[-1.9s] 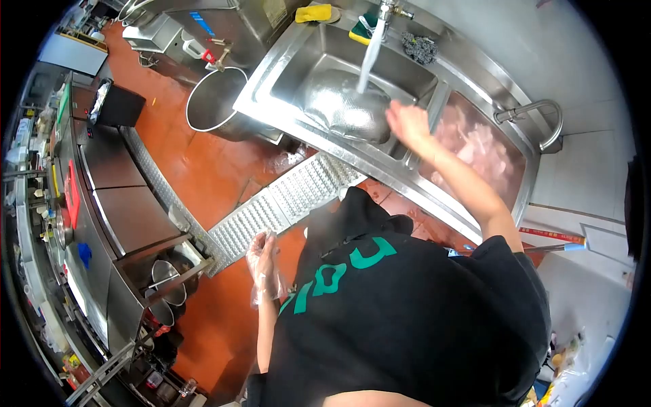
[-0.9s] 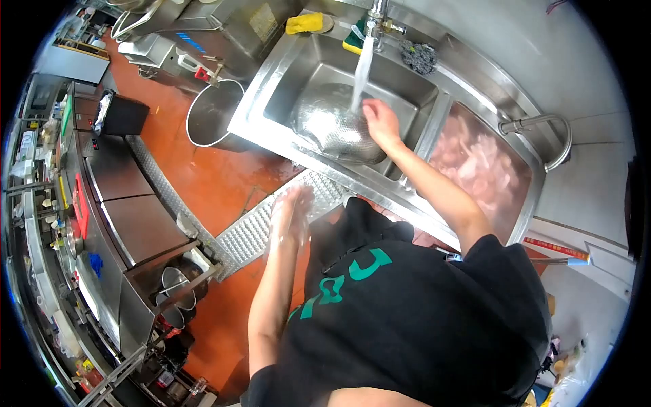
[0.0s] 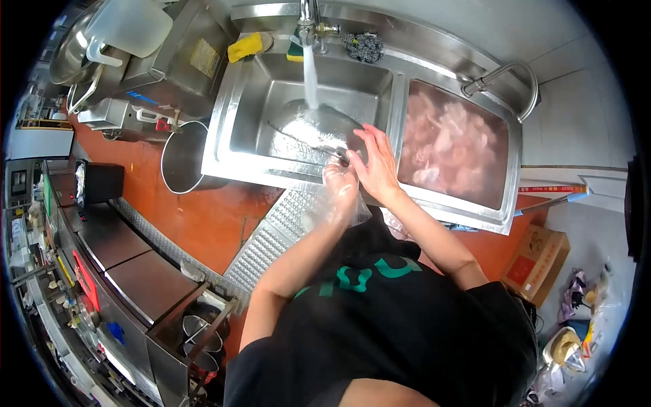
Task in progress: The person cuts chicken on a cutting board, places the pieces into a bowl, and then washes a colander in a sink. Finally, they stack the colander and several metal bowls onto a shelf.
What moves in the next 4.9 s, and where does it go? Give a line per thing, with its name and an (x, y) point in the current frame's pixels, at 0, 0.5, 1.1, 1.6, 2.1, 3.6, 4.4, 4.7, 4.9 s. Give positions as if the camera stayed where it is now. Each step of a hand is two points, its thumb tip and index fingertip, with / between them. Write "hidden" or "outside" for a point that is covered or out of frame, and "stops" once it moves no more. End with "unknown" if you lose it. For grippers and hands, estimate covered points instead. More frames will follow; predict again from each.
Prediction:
perforated steel colander: (315, 132) (314, 134) (322, 134) (314, 132) (307, 132) (271, 144) (269, 181) (182, 205) (178, 252)
left hand: (354, 157)/(355, 154) (342, 166)/(346, 160) (276, 128)/(279, 130) (348, 158)/(343, 159) (266, 150)/(282, 150) (241, 175)/(237, 161) (245, 224)/(238, 212) (241, 290)/(225, 280) (237, 318)/(228, 306)
right hand: (351, 154)/(358, 131) (343, 163)/(346, 139) (351, 168)/(352, 143) (364, 177)/(368, 153) (340, 152)/(337, 113) (347, 88)/(345, 66) (309, 55)/(299, 43) (294, 141)/(274, 94) (272, 220)/(224, 199)

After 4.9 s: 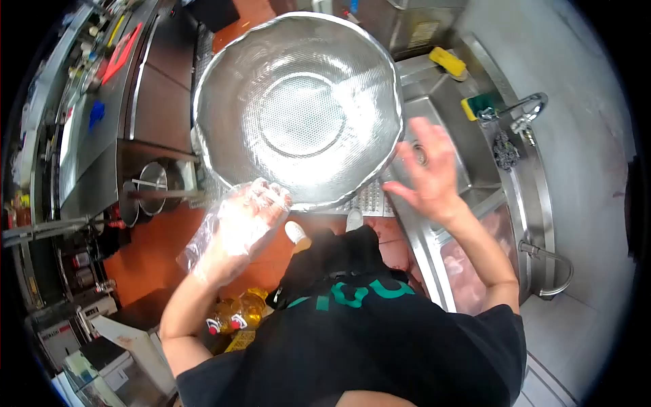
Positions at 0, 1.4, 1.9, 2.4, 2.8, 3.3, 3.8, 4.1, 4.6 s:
perforated steel colander: (298, 112) (331, 86) (194, 7) outside outside outside outside outside outside
left hand: (275, 218)/(285, 201) (170, 173)/(171, 169) (154, 40)/(170, 45) outside outside outside outside outside outside
right hand: (390, 183)/(401, 133) (369, 53)/(374, 73) (172, 26)/(182, 18) outside unknown

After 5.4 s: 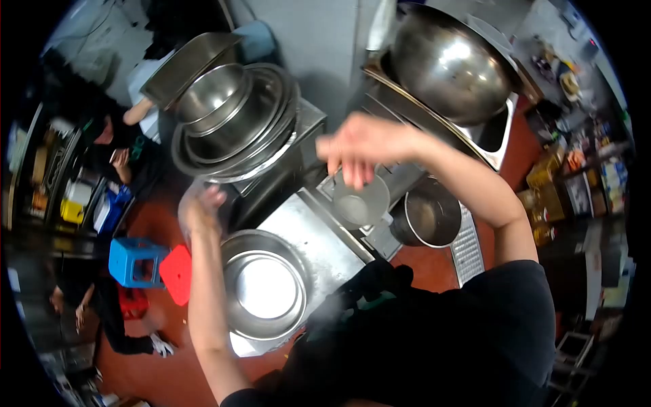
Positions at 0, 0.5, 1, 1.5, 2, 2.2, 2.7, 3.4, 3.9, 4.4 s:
large steel mixing bowl: (451, 66) (446, 63) (432, 122) (332, 229) (281, 275) (276, 278) stops
nested steel basin and two deep bowls: (259, 285) (259, 285) (259, 285) (234, 342) (210, 353) (251, 307) (283, 275) (285, 277) (269, 301) (256, 299)
rectangular steel pan: (448, 117) (448, 117) (448, 117) (448, 117) (448, 117) (448, 117) (448, 117) (438, 101) (207, 28) (173, 58)
left hand: (197, 179)/(206, 179) (152, 162)/(147, 167) (230, 317)/(234, 315) (242, 380)/(241, 374) (209, 406)/(197, 403) (216, 361)/(198, 355) (213, 318)/(183, 307) (254, 316)/(237, 315) (227, 328)/(217, 324) (231, 323)/(221, 329)
right hand: (325, 153)/(342, 167) (496, 52)/(490, 27) (566, 86)/(552, 86) (373, 274)/(384, 248) (353, 326)/(328, 300) (339, 297)/(323, 256) (383, 255)/(380, 243) (471, 142)/(482, 138) outside (200, 45)/(196, 45)

